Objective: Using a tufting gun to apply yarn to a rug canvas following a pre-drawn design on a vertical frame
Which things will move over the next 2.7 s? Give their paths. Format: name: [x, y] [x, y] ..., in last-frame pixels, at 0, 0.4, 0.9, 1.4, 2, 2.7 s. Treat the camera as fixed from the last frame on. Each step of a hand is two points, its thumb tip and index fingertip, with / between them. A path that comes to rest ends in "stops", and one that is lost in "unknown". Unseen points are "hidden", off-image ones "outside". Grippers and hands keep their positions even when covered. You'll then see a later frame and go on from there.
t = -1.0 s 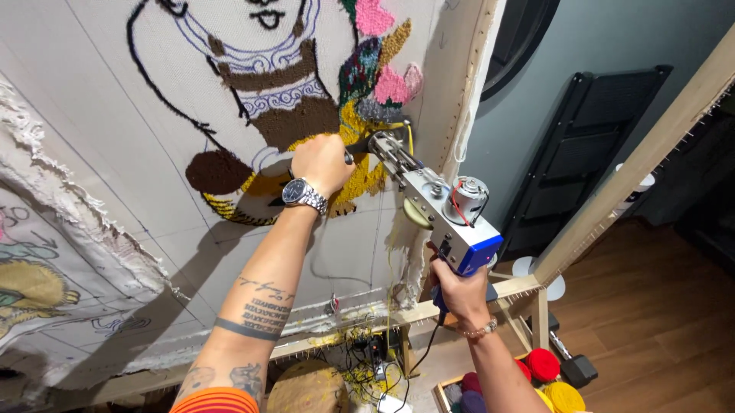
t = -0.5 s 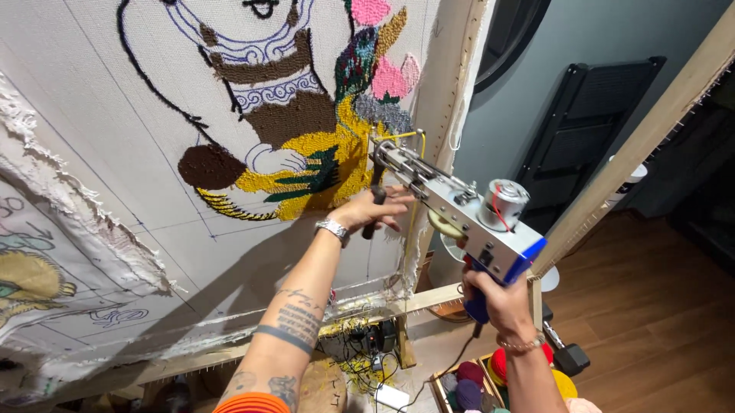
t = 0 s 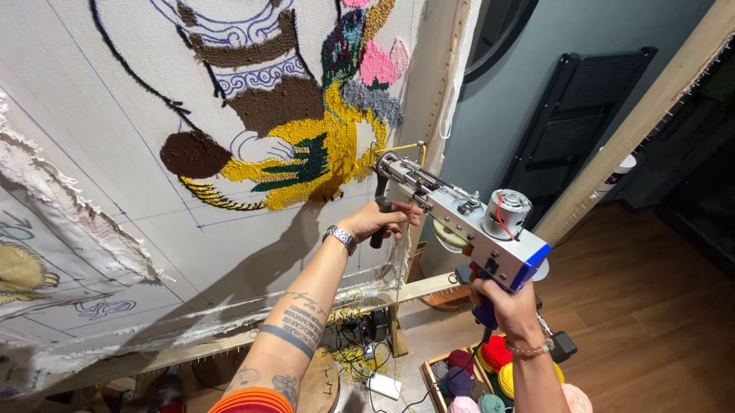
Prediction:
silver and blue tufting gun: [469, 224] [442, 221] [427, 212] [403, 209] [414, 201] [416, 195]
left hand: [407, 215]/[419, 214] [391, 218]/[402, 217] [385, 208]/[388, 202] [366, 184]/[354, 204] [353, 181]/[342, 194] [350, 171]/[342, 186]
right hand: [475, 279]/[474, 261] [451, 277]/[455, 271] [429, 262]/[427, 266] [403, 263]/[407, 262] [408, 252]/[410, 257] [411, 244]/[414, 253]

